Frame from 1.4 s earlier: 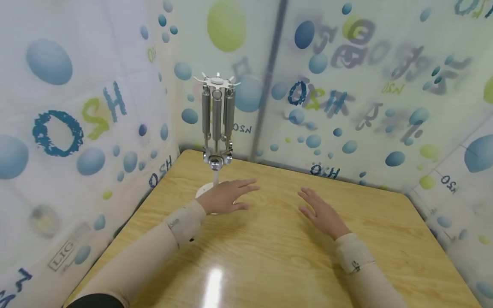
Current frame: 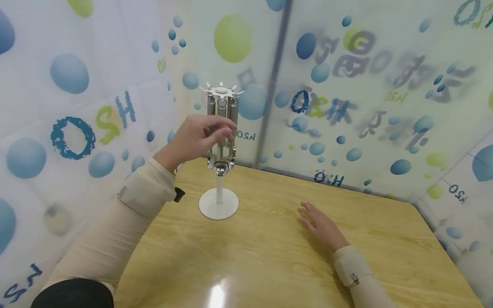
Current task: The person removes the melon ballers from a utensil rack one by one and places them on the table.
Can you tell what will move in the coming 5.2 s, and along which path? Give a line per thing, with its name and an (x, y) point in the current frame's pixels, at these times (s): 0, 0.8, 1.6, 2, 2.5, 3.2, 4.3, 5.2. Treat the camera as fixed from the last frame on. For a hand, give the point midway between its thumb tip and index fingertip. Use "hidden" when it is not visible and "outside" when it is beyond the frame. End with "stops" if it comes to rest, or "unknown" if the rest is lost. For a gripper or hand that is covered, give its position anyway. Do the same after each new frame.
left hand: (229, 130) (195, 82) (206, 92) stops

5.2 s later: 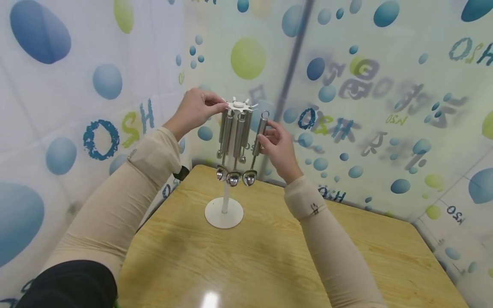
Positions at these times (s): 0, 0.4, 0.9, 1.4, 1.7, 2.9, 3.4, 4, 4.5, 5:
large steel melon baller: (257, 149) (259, 155) (260, 162) (260, 167) (260, 171) (258, 191) (256, 201) (253, 213) (251, 217) (249, 220)
right hand: (257, 127) (258, 134) (258, 142) (259, 150) (258, 155) (255, 175) (253, 183) (253, 194) (250, 199) (248, 204)

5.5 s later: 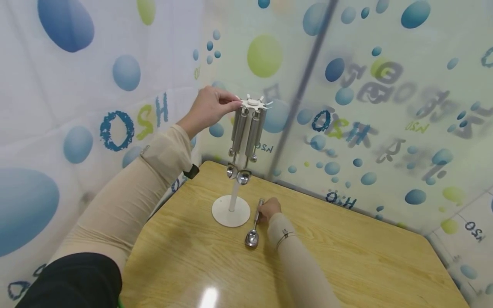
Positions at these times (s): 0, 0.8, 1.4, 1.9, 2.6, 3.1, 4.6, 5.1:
right hand: (255, 209) (261, 195) (261, 179) (260, 159) (248, 140) (248, 132) (250, 129) (255, 131)

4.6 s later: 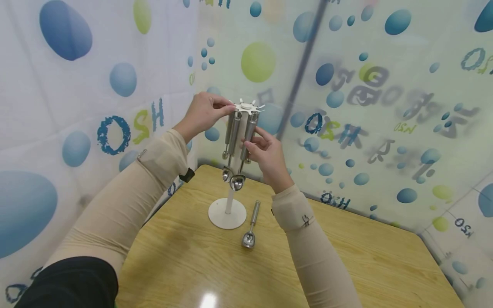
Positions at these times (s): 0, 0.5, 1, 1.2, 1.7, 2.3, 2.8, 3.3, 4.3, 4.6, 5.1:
large steel melon baller: (246, 151) (250, 153) (255, 155) (256, 157) (261, 161) (270, 166) (278, 170) (284, 175) (290, 186) (291, 191) (288, 198)
right hand: (243, 132) (248, 133) (254, 136) (255, 138) (259, 142) (269, 147) (276, 152) (284, 157) (290, 169) (291, 173) (289, 178)

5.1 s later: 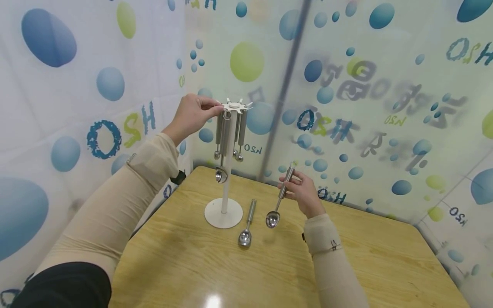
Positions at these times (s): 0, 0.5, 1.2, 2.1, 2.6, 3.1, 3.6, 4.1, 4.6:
large steel melon baller: (282, 194) (282, 201) (279, 211) (271, 219) (269, 221) (266, 225) (264, 225) stops
right hand: (282, 175) (281, 183) (278, 192) (269, 201) (267, 203) (263, 209) (260, 212) stops

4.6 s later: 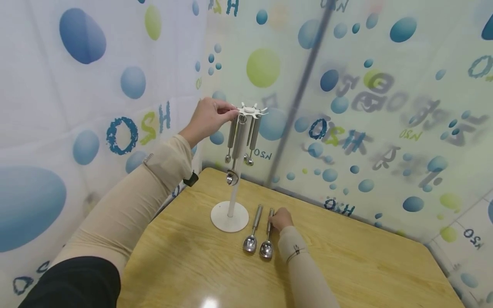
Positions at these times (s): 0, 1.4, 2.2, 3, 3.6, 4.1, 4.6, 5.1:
large steel melon baller: (236, 152) (235, 153) (236, 159) (257, 171) (265, 181) (270, 186) (277, 194) (284, 200)
right hand: (267, 220) (231, 138) (233, 145) (256, 152) (264, 161) (270, 170) (278, 174) (284, 183)

